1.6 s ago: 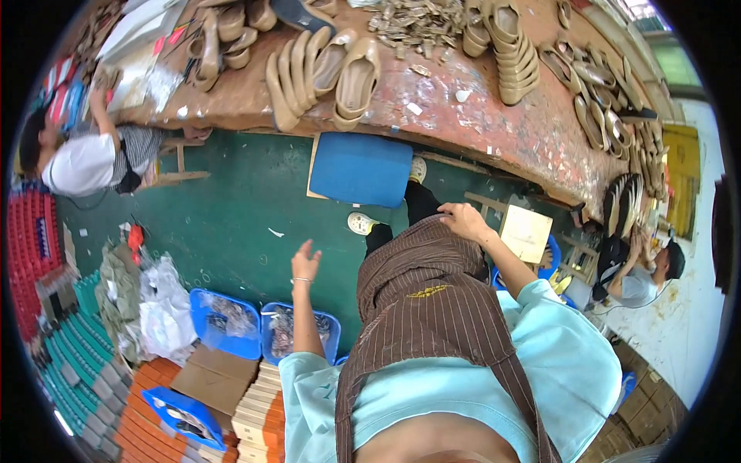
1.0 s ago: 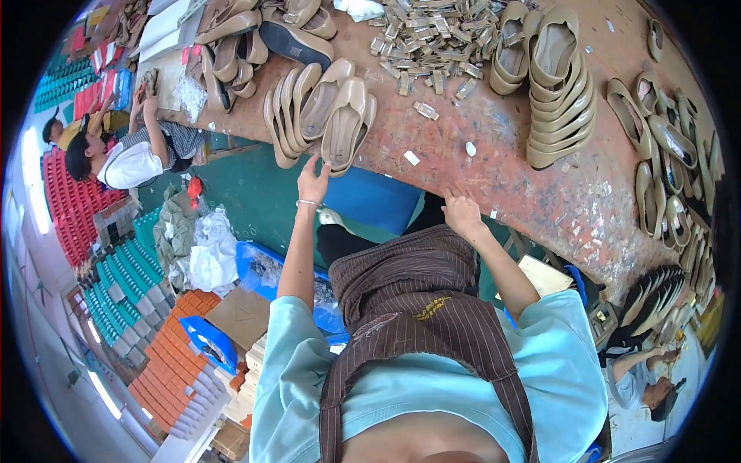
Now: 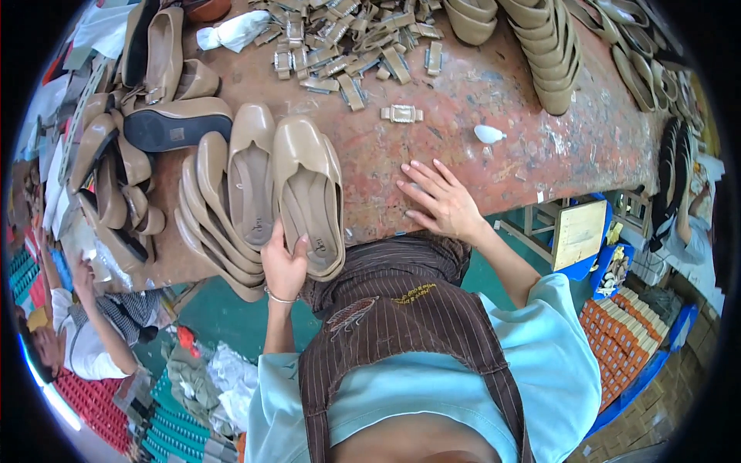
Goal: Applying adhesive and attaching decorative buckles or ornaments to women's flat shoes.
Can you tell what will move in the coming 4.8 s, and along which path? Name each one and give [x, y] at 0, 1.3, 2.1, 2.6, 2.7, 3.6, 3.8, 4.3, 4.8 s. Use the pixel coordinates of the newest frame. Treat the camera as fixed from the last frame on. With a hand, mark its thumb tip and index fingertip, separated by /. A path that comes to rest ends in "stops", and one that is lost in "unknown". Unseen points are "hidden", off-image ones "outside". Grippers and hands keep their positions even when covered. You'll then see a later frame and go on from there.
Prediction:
beige flat shoe: [304, 192] [384, 261] [382, 240] stops
small white glue bottle: [489, 134] [470, 176] [418, 212] [416, 210] [415, 211] [483, 159] [506, 127] [494, 135] [494, 135]
beige rhinestone buckle: [402, 113] [402, 113] [402, 113] [402, 113] [402, 113] [402, 113] [402, 113] [401, 107] [386, 205]
left hand: [304, 233]/[288, 212] [370, 280]/[356, 262] [403, 234]/[395, 204] [404, 233]/[396, 204] [403, 232]/[395, 204] [401, 233]/[394, 210] [398, 234]/[392, 211] [394, 230]/[391, 215] [395, 229]/[395, 211]
right hand: [416, 207]/[405, 180] [462, 177]/[467, 165] [422, 218]/[424, 202] [422, 215]/[423, 203] [421, 215]/[421, 203] [476, 170]/[477, 155] [501, 134]/[507, 127] [418, 114]/[419, 95] [404, 215]/[401, 195]

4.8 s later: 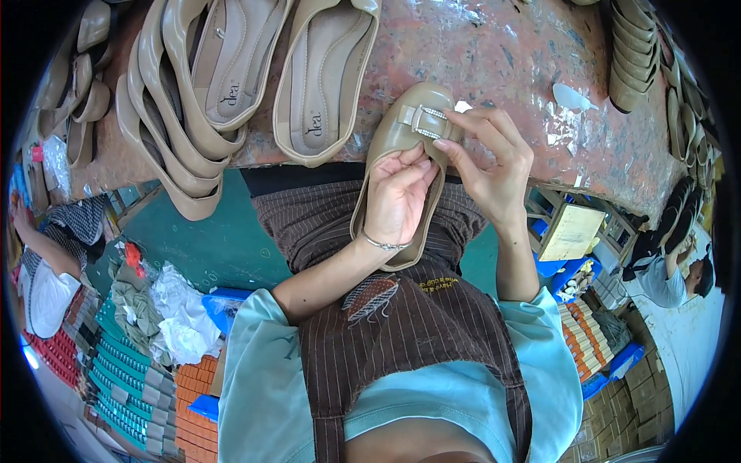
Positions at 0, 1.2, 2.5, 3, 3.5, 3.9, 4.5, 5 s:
beige flat shoe: [325, 72] [325, 72] [371, 178] stops
small white glue bottle: [571, 98] [571, 98] [439, 159] [429, 155] [434, 158] [559, 115] [578, 114] [578, 114]
right hand: [444, 144]/[452, 114] [564, 137]/[580, 130] [437, 167]/[443, 148] [428, 163]/[438, 148] [436, 165]/[444, 152] [551, 124]/[554, 111] [537, 29]/[553, 23] [514, 83]/[494, 76]

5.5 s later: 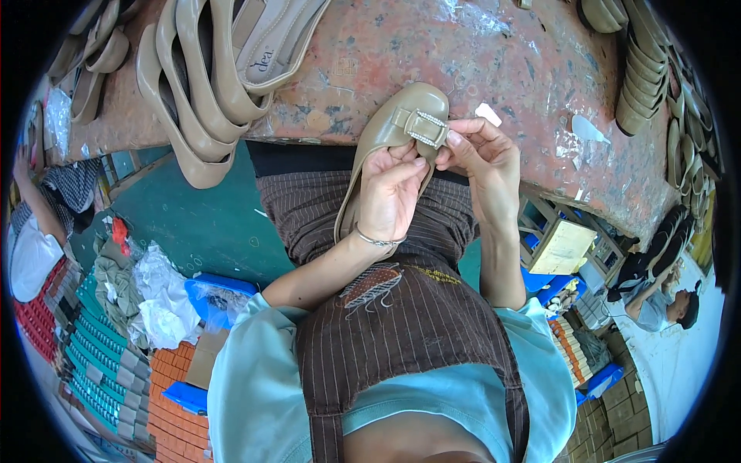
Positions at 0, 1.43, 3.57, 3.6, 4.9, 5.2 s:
beige flat shoe: [281, 32] outside [388, 159] stops
small white glue bottle: [587, 130] [587, 130] [442, 130] [442, 130] [585, 119] [576, 118]
left hand: [421, 160]/[423, 126] outside [420, 159]/[417, 108] [420, 158]/[417, 108] [416, 160]/[413, 128] [412, 163]/[409, 123]
right hand: [452, 135]/[446, 127] [369, 40]/[382, 12] [444, 142]/[453, 124] [444, 143]/[453, 124] [573, 120]/[583, 116] [567, 137]/[595, 142]

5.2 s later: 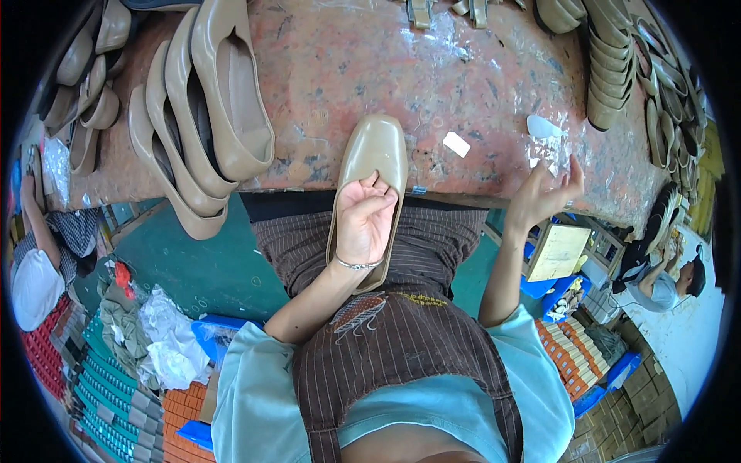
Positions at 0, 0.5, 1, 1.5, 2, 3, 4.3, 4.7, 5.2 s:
beige flat shoe: [367, 199] [370, 198] [366, 197] [365, 198] [345, 182] [113, 93] stops
beige flat shoe: [233, 90] [233, 90] [233, 90] [233, 90] [233, 90] [405, 172] [350, 202] stops
small white glue bottle: [543, 127] [543, 127] [543, 127] [543, 127] [543, 127] [543, 127] [401, 172] [399, 170] [419, 169]
beige rhinestone buckle: hidden [451, 25] [386, 149] [381, 151] [331, 180] hidden hidden hidden hidden
left hand: [390, 198]/[383, 162] [388, 193]/[377, 165] [389, 187]/[384, 166] [384, 180]/[385, 156] [281, 198]/[285, 172] [394, 191]/[386, 154] [376, 192]/[368, 153] [377, 188]/[369, 144] [374, 190]/[366, 153]
right hand: [538, 147]/[566, 146] [445, 35]/[449, 30] [403, 151]/[399, 145] [394, 152]/[397, 145] [444, 144]/[445, 133] [429, 223]/[436, 220] [409, 177]/[413, 162] [405, 178]/[413, 165] [428, 174]/[430, 160]

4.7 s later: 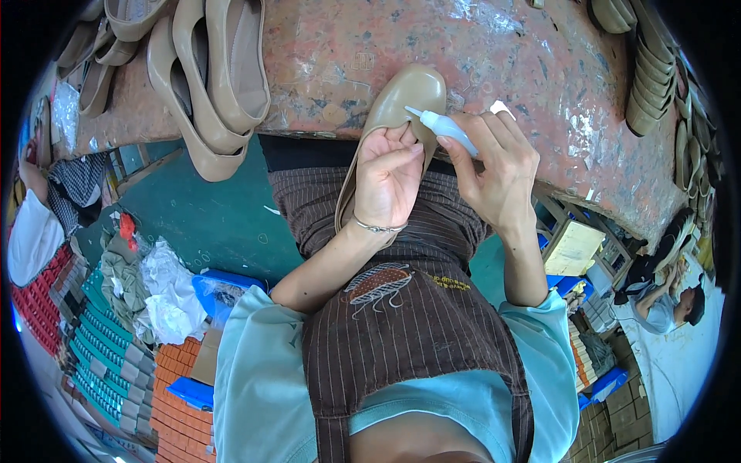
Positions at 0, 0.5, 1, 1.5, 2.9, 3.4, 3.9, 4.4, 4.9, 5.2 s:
beige flat shoe: [391, 150] [389, 150] [389, 152] [393, 149] [389, 151] [390, 151] [372, 143] hidden hidden hidden
beige flat shoe: [237, 58] [237, 58] [237, 58] [237, 58] [237, 58] [237, 58] [237, 58] [229, 30] [432, 86] [450, 88]
small white glue bottle: [446, 128] [466, 131] [588, 113] [594, 113] stops
beige rhinestone buckle: hidden hidden hidden outside [412, 103] [413, 105] [391, 113] hidden hidden hidden
left hand: [419, 144]/[413, 99] [415, 147]/[410, 107] [401, 147]/[396, 121] [404, 138]/[397, 124] [410, 132]/[413, 100] [412, 128]/[417, 111] [371, 116]/[387, 98] unknown
right hand: [450, 139]/[460, 126] [474, 138]/[478, 124] [581, 118]/[594, 119] outside [432, 106]/[439, 101] [432, 107]/[438, 103] [495, 107]/[496, 111] [246, 124]/[262, 104] [376, 204]/[388, 195] [567, 156]/[595, 165]

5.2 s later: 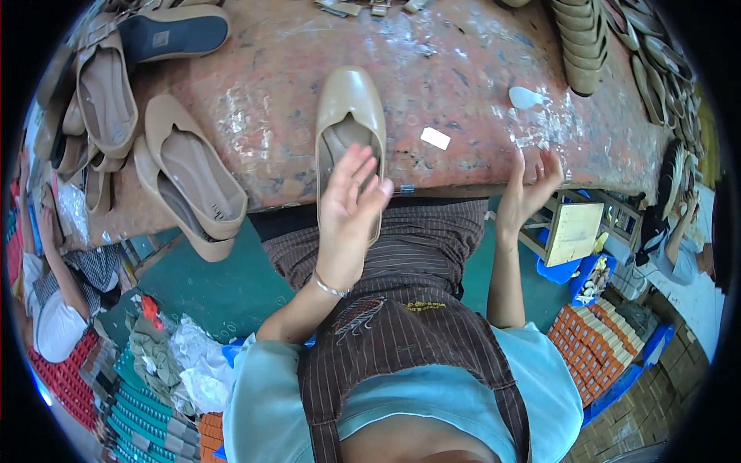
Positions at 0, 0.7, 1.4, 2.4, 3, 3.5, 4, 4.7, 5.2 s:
beige flat shoe: [350, 150] [350, 206] [341, 212] [341, 210] [342, 213] [335, 213] [338, 212] [338, 212] [294, 218]
small white glue bottle: [526, 98] [451, 150] [385, 173] [422, 143] [455, 120] [485, 100] stops
beige rhinestone buckle: hidden hidden hidden hidden hidden [374, 31] [358, 164] [351, 163] [327, 181]
left hand: [382, 184]/[359, 144] [365, 205]/[353, 176] [370, 200]/[359, 159] [369, 203]/[358, 167] [367, 203]/[355, 177] [365, 200]/[353, 183] [362, 195]/[356, 159] [351, 174]/[356, 161] [314, 193]/[322, 166]
right hand: [514, 152]/[545, 148] [444, 154]/[446, 141] [390, 179]/[398, 165] [427, 155]/[428, 137] [451, 80]/[463, 62] [383, 39]/[385, 40] [377, 159]/[371, 147] [371, 159]/[367, 147] [416, 142]/[415, 131]

